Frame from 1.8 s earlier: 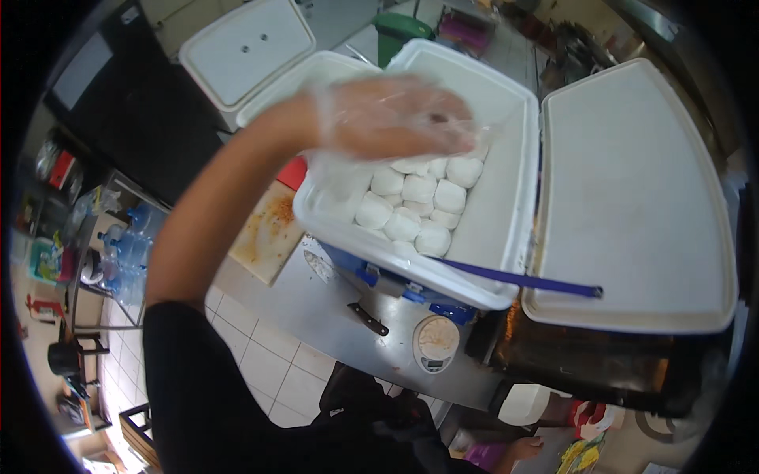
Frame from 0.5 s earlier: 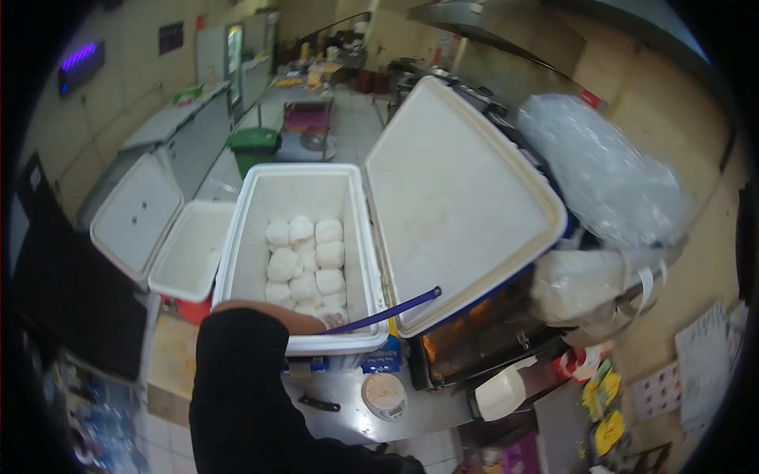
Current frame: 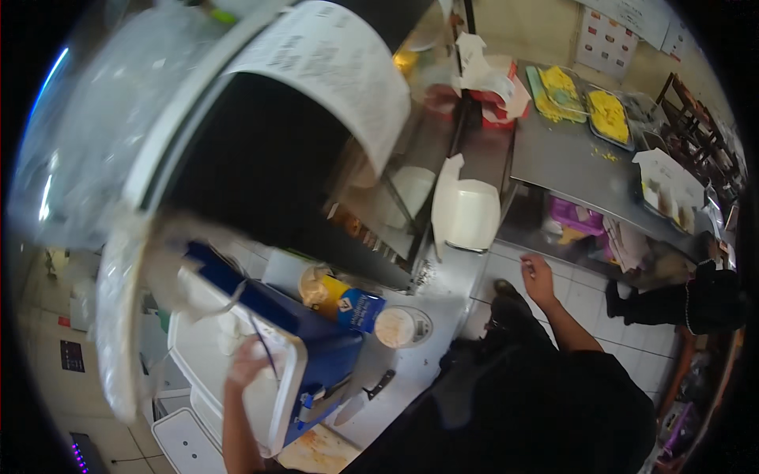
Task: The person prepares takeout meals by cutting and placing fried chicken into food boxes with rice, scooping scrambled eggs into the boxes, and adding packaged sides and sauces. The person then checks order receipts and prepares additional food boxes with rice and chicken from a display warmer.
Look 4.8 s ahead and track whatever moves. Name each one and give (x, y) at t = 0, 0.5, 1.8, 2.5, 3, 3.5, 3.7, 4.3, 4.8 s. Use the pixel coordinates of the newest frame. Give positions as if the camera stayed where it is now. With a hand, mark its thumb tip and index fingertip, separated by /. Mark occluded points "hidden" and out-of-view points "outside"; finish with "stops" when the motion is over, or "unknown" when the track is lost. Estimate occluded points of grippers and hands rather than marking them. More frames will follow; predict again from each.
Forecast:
white wrapped rice ball: (247, 355) (443, 294) hidden (457, 223) stops
fried chicken piece: hidden hidden hidden hidden hidden hidden hidden (422, 180) (457, 209)
sliding glass door: hidden (374, 193) (401, 85) (401, 102) stops
left hand: (261, 372)/(252, 361) (446, 307)/(423, 303) (407, 149)/(364, 181) (367, 150)/(335, 143) (346, 165)/(324, 168) (363, 145)/(336, 146) (368, 170)/(346, 165) (417, 186)/(391, 193) (456, 206)/(455, 214)
right hand: (514, 260)/(513, 253) (469, 161)/(466, 146) (433, 115)/(420, 80) (518, 181)/(507, 169) (519, 183)/(511, 178) (511, 178)/(505, 175) (510, 177)/(505, 175) (501, 178)/(497, 176) (467, 203)/(461, 197)

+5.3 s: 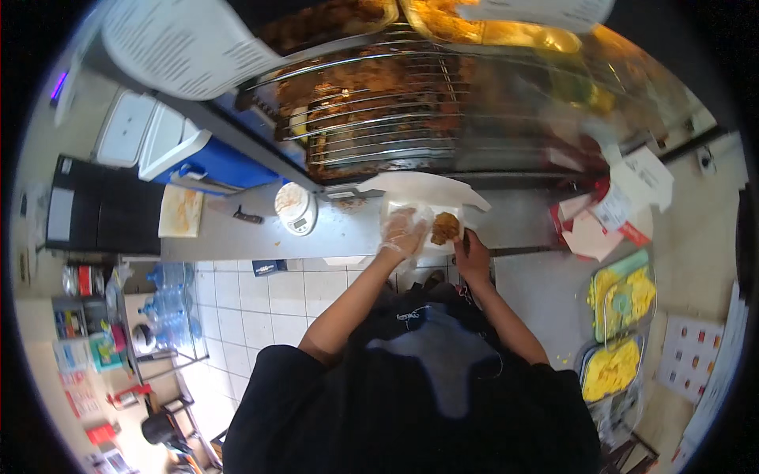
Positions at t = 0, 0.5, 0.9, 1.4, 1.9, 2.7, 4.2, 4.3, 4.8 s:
fried chicken piece: (445, 228) (445, 228) (445, 228) (445, 228) (445, 228) (439, 212) hidden hidden hidden
fried chicken drumstick: hidden hidden hidden (336, 100) (393, 224) (384, 229) stops
large fried chicken piece: hidden hidden (439, 91) (439, 91) (439, 91) (439, 91) (354, 118) (363, 161) (434, 62)
left hand: (417, 218)/(413, 213) (403, 70)/(372, 48) (414, 56)/(396, 43) (329, 106)/(326, 90) (412, 229)/(401, 201) (446, 219)/(445, 205) (361, 129)/(349, 108) (366, 173)/(358, 150) (436, 76)/(435, 58)
right hand: (456, 236)/(461, 229) (465, 239)/(471, 226) (469, 247)/(472, 238) (466, 248)/(467, 242) (464, 244)/(467, 238) (456, 238)/(464, 219) (448, 242)/(457, 225) stops

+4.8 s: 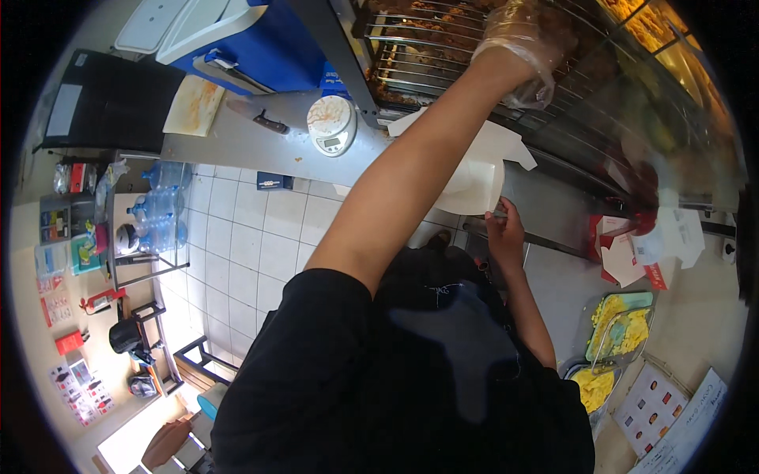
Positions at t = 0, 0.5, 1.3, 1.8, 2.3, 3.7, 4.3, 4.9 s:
large fried chicken piece: (548, 30) (535, 26) (515, 21) (469, 175) (473, 173) (483, 185) stops
dark stone pestle: hidden hidden hidden hidden hidden (480, 413) (491, 196) (504, 179)
left hand: (551, 44)/(551, 27) (549, 52)/(554, 12) (538, 48)/(526, 17) (471, 185)/(461, 165) (471, 182)/(461, 170) (387, 150)/(388, 155) (428, 172)/(413, 172) (430, 168)/(418, 176)
right hand: (489, 214)/(501, 198) (484, 218)/(497, 202) (482, 212)/(493, 201) (482, 223)/(489, 210) (557, 324)/(565, 322) (489, 413)/(482, 407) (489, 184)/(512, 189) (492, 171)/(513, 172)

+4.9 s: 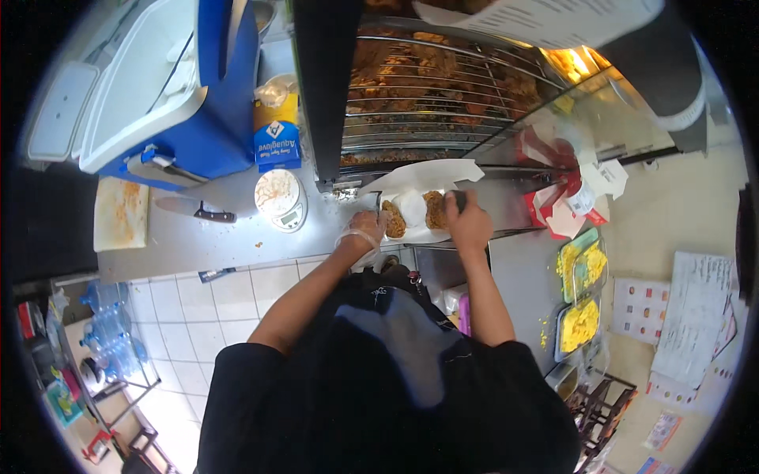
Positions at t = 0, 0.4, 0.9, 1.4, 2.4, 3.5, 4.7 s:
white and red takeout box: (415, 206) (415, 206) (415, 206) (415, 206) (415, 206) (430, 203) (544, 366)
dark stone pestle: (457, 200) (463, 199) (469, 198) (404, 219) (411, 202) (536, 272) (534, 300)
left hand: (386, 211)/(374, 220) (387, 207)/(377, 219) (389, 215)/(379, 216) (384, 202)/(390, 214) (388, 228)/(383, 213) (384, 189)/(373, 194) (481, 280)/(487, 283)
right hand: (446, 197)/(461, 191) (450, 194)/(465, 192) (465, 190)/(482, 187) (396, 219)/(411, 208) (405, 196)/(420, 187) (532, 260)/(539, 265) (511, 363)/(514, 354)

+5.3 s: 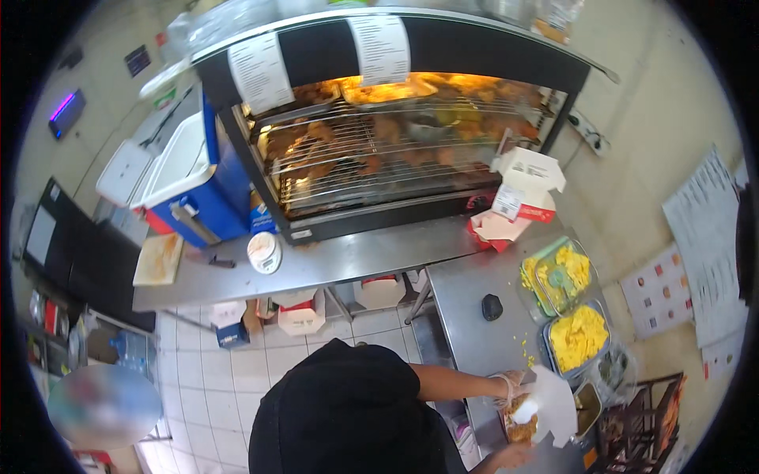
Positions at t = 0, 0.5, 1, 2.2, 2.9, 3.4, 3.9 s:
white and red takeout box: (534, 411) (547, 461) stops
fried chicken drumstick: (516, 402) (516, 402) (516, 402) (567, 457) hidden hidden (544, 454)
paper order receipt: (379, 50) (379, 50) (444, 240) outside stops
green sauce packet: hidden hidden hidden hidden hidden (618, 344) outside
left hand: (523, 385)/(517, 382) (451, 335)/(442, 344) (459, 327)/(462, 325) (548, 437)/(544, 428) (501, 365)/(499, 368) (508, 367)/(505, 370) (525, 377)/(523, 380)
right hand: (535, 432)/(537, 436) (298, 131)/(324, 92) (463, 292)/(460, 281) outside (608, 358)/(609, 356) (626, 363)/(625, 364) outside

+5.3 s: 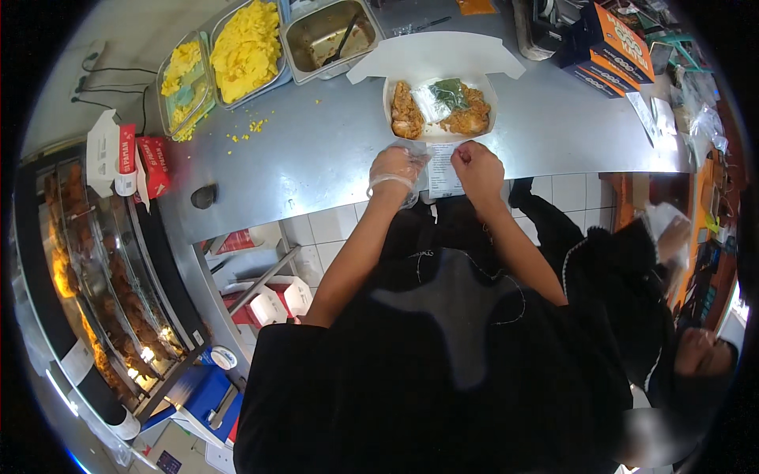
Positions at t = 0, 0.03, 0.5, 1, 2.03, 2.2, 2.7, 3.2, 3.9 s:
dark sauce packet: hidden hidden hidden hidden (666, 29) (576, 51) (435, 117) stops
left hand: (429, 155)/(407, 160) (429, 155)/(408, 160) (427, 159)/(409, 155) (354, 160)/(356, 173) (335, 239)/(340, 238) (339, 225)/(346, 230) (361, 227)/(359, 231) (368, 217)/(373, 225) (379, 198)/(386, 209)
right hand: (456, 154)/(461, 154) (454, 155)/(459, 154) (498, 148)/(502, 148) (642, 13)/(643, 16) (660, 23)/(659, 23) (586, 49)/(593, 36) unknown

